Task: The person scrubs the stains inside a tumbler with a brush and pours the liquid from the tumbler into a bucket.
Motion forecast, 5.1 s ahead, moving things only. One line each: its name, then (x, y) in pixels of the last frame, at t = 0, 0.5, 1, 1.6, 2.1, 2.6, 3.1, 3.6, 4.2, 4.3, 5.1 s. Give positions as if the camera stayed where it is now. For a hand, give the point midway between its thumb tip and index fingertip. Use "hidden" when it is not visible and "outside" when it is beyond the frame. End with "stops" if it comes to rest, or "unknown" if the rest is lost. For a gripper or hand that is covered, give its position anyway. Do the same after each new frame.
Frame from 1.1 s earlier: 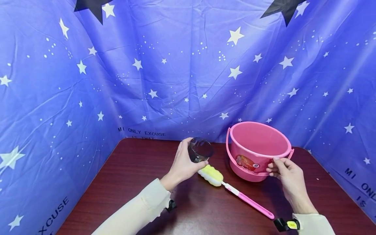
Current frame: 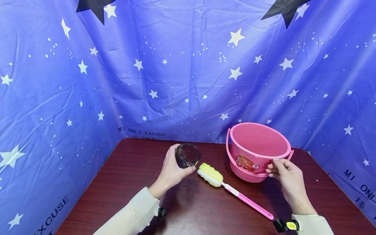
dark glass tumbler: (187, 157) (181, 158) (175, 161) (170, 162) (167, 164) (167, 166) (167, 167) (166, 169) stops
left hand: (193, 157) (187, 158) (180, 160) (175, 162) (173, 164) (172, 165) (171, 167) (170, 168) stops

